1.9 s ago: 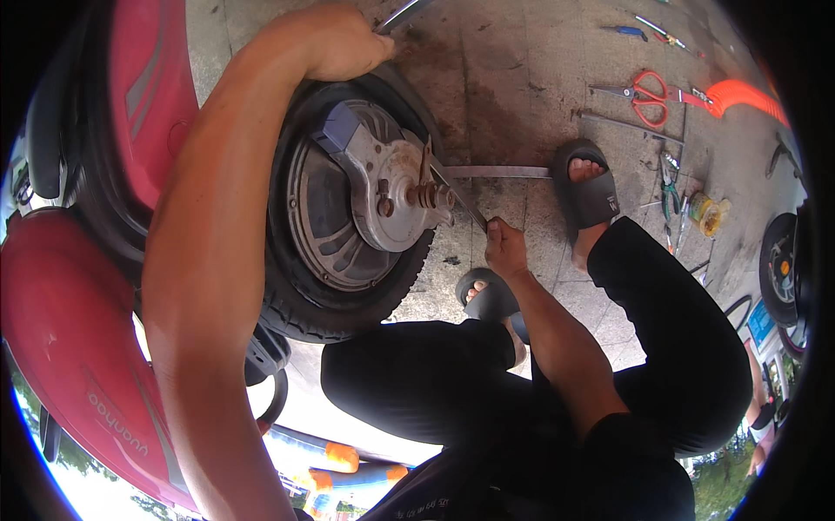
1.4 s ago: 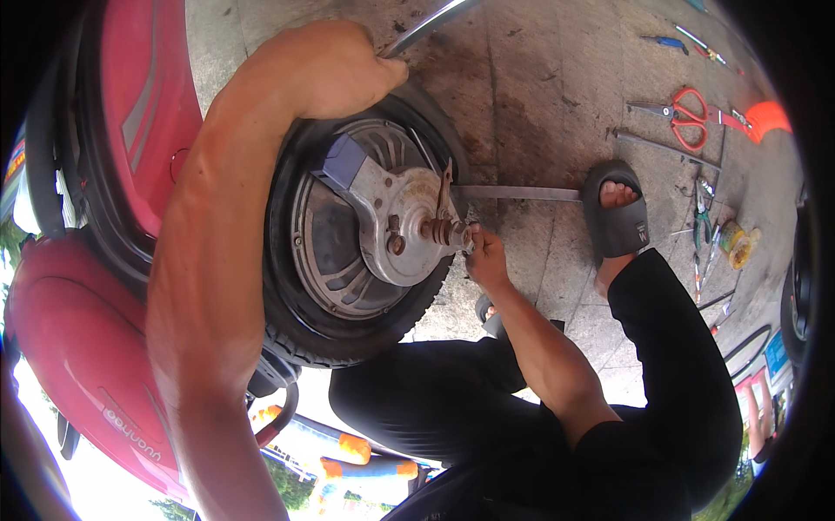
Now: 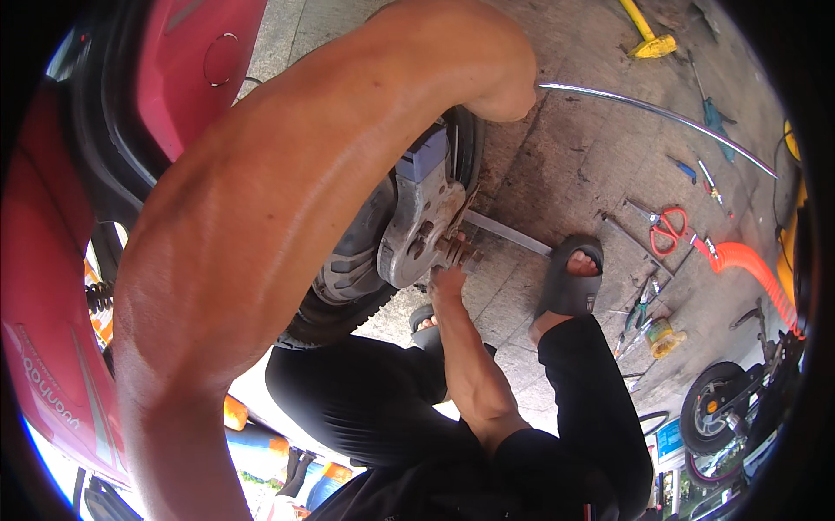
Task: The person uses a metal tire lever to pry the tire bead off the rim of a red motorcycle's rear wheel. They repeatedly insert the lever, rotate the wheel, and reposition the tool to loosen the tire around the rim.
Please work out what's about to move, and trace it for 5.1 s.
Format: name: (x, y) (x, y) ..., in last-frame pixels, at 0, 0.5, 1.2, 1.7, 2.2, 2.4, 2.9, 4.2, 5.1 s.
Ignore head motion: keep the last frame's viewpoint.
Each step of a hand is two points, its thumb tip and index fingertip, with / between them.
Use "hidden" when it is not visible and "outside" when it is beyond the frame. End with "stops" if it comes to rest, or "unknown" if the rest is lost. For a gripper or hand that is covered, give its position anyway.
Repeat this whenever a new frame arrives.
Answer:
motorcycle wheel with black tire: (381, 228) (375, 221) (383, 208) (358, 166) (363, 212) (337, 242) (344, 232) (341, 242) (336, 242)
long chrome pry bar: (665, 112) (657, 92) (634, 86) (647, 103) (612, 94) (588, 86) hidden hidden hidden
left hand: (508, 85)/(475, 81) (505, 85)/(465, 71) (486, 74)/(467, 57) (503, 86)/(470, 56) (490, 104)/(467, 35) (280, 235)/(189, 190) (334, 234)/(221, 189) (349, 286)/(294, 249) (353, 272)/(306, 236)
right hand: (453, 239)/(435, 257) (464, 251)/(445, 264) (491, 273)/(509, 259) (727, 107)/(712, 89) (709, 136)/(694, 115) (708, 126)/(693, 105) (279, 206)/(258, 128) (330, 240)/(273, 166) (338, 247)/(296, 157)

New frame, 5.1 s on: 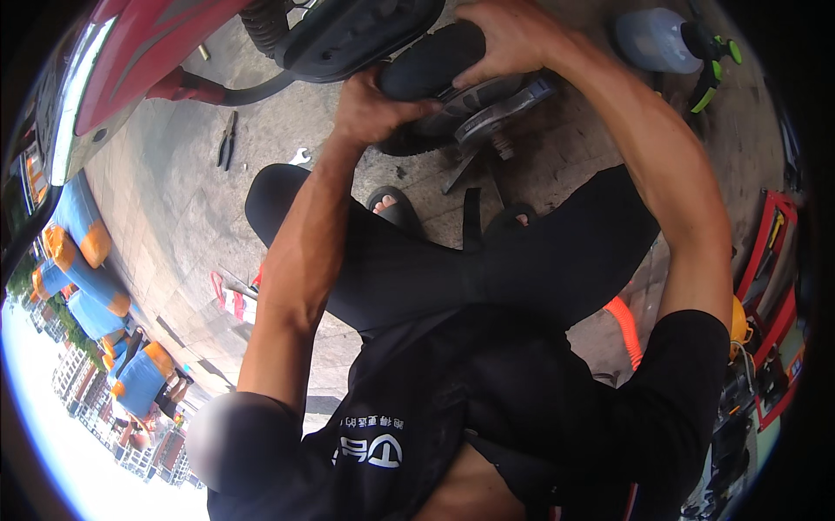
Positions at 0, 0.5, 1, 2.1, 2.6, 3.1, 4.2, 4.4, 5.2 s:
left hand: (429, 109)/(403, 70) (385, 168)/(375, 95) (396, 164)/(386, 106) (422, 135)/(394, 89) (419, 133)/(401, 90) (415, 146)/(385, 91) (415, 144)/(396, 100) stops
right hand: (468, 85)/(478, 32) (482, 82)/(489, 28) (482, 82)/(493, 29) (496, 77)/(494, 19) (482, 81)/(488, 23) (486, 83)/(490, 28) (496, 79)/(498, 22) (496, 80)/(501, 24) (479, 35)/(489, 13)

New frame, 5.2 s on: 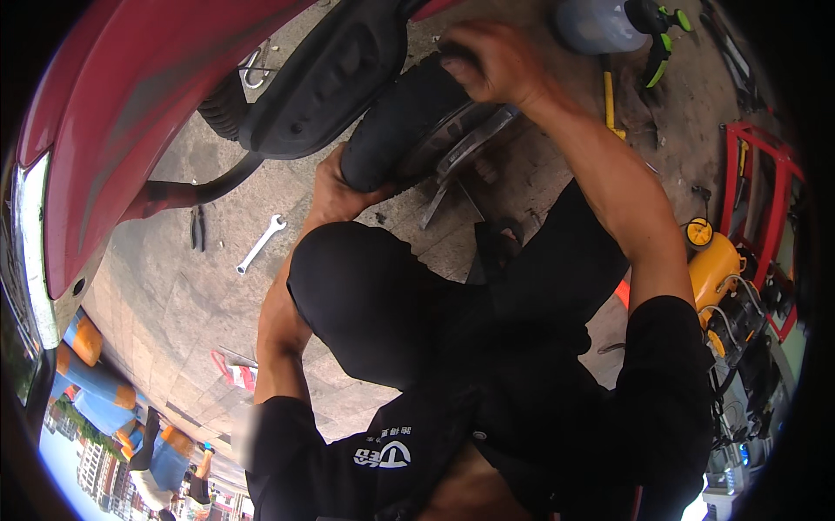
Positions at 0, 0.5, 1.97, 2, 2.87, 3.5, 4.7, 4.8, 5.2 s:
motorcycle wheel with black tire: (417, 124) (411, 128) (452, 116) (454, 116) (435, 116) (438, 116) (460, 120) stops
long chrome pry bar: hidden hidden (569, 114) (571, 114) (561, 99) (546, 94) stops
flat tire lever with dark handle: (434, 203) (434, 203) (434, 203) (434, 203) (425, 174) (424, 152) stops
left hand: (390, 188)/(369, 151) (393, 187)/(372, 149) (515, 98)/(492, 45) (519, 101)/(494, 48) (523, 89)/(505, 62) (520, 87)/(505, 57) (535, 96)/(517, 62) stops
right hand: (443, 68)/(446, 40) (445, 120)/(423, 63) (586, 132)/(586, 121) (587, 132)/(589, 122) (404, 207)/(401, 210) (408, 186)/(389, 190) (411, 184)/(382, 193) stops

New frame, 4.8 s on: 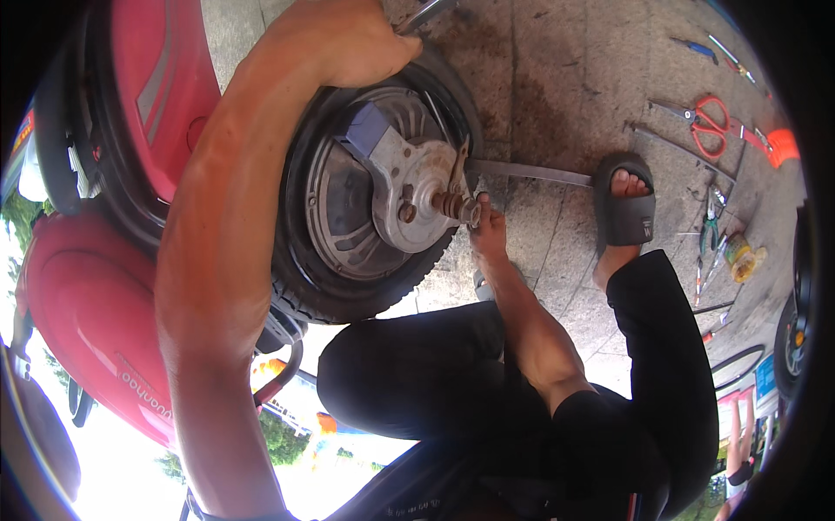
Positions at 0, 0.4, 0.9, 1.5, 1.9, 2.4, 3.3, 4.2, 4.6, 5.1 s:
long chrome pry bar: (425, 13) (423, 16) (426, 8) outside (436, 8) outside outside outside outside (435, 1)
flat tire lever with dark handle: (459, 159) (459, 159) (473, 152) (499, 151) (472, 151) (474, 172) (473, 169) (463, 196) (462, 192) (462, 203)
left hand: (406, 39)/(356, 28) (406, 42)/(357, 33) (401, 43)/(353, 35) (407, 50)/(359, 42) (407, 48)/(356, 37) (416, 50)/(369, 47) (423, 51)/(373, 44) (411, 43)/(368, 26) (411, 43)/(368, 25) (417, 43)/(368, 32)
right hand: (484, 193)/(463, 219) (485, 195)/(466, 220) (519, 192)/(517, 199) (524, 201)/(522, 218) (496, 186)/(498, 218) (485, 192)/(468, 213) (483, 181)/(466, 205) (468, 218)/(455, 240) (471, 228)/(454, 253) (465, 232)/(459, 267)

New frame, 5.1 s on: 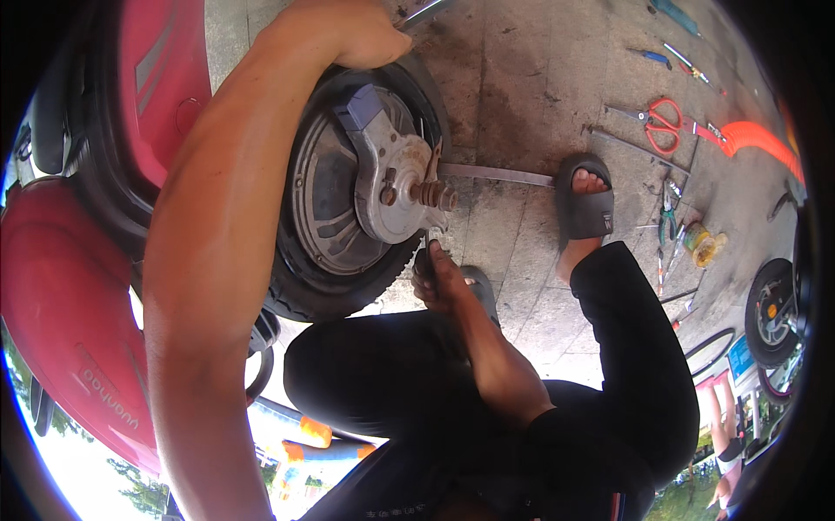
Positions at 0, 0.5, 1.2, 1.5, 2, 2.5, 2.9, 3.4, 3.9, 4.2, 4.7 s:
long chrome pry bar: (423, 10) (444, 5) (395, 21) (401, 17) (399, 18) (397, 19) (395, 20) (444, 2) outside outside outside
flat tire lever with dark handle: (428, 208) (426, 204) (423, 209) (424, 208) (420, 212) (425, 213) (425, 206) (426, 209) (437, 236) stops
left hand: (404, 46)/(357, 36) (400, 48)/(360, 29) (389, 45)/(337, 32) (394, 44)/(340, 30) (392, 44)/(340, 31) (392, 46)/(339, 34) (393, 46)/(338, 33) (396, 43)/(342, 31) (404, 40)/(368, 29) (405, 40)/(384, 37) (396, 38)/(377, 31)
right hand: (432, 236)/(427, 271) (428, 240)/(423, 268) (429, 238)/(421, 263) (425, 244)/(421, 276) (424, 238)/(416, 268) (429, 243)/(426, 269) (424, 240)/(414, 258) (424, 232)/(409, 248) (442, 225)/(426, 247) (440, 228)/(433, 258) (445, 235)/(433, 263)

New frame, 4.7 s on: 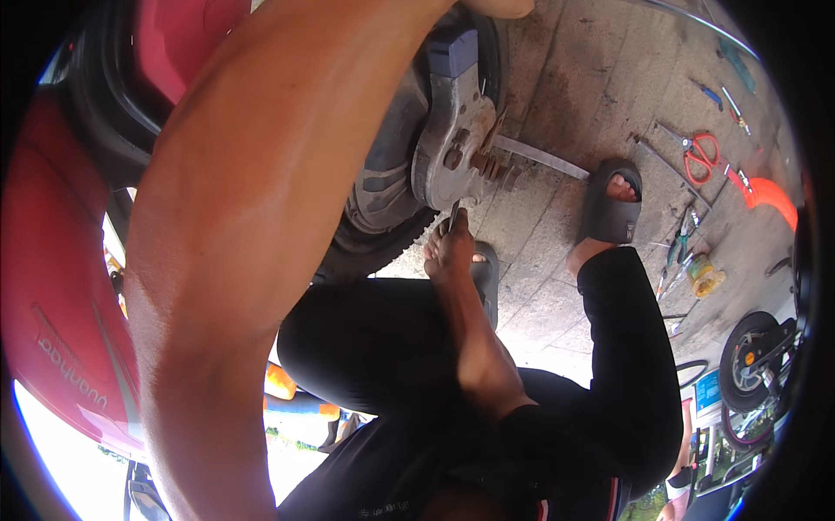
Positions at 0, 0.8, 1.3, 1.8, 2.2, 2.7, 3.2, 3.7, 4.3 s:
motorcycle wheel with black tire: (404, 150) (403, 134) (397, 135) (401, 134) (399, 132) (404, 133) stops
flat tire lever with dark handle: (455, 208) (482, 181) (467, 182) (474, 177) (476, 180) (465, 180) (482, 175) (465, 187) hidden
right hand: (463, 205)/(447, 231) (504, 178)/(479, 198) (459, 202)/(452, 207) (463, 201)/(466, 197) (476, 211)/(466, 229) (465, 190)/(451, 211) (485, 189)/(470, 199) (461, 190)/(445, 200) (452, 195)/(444, 191)

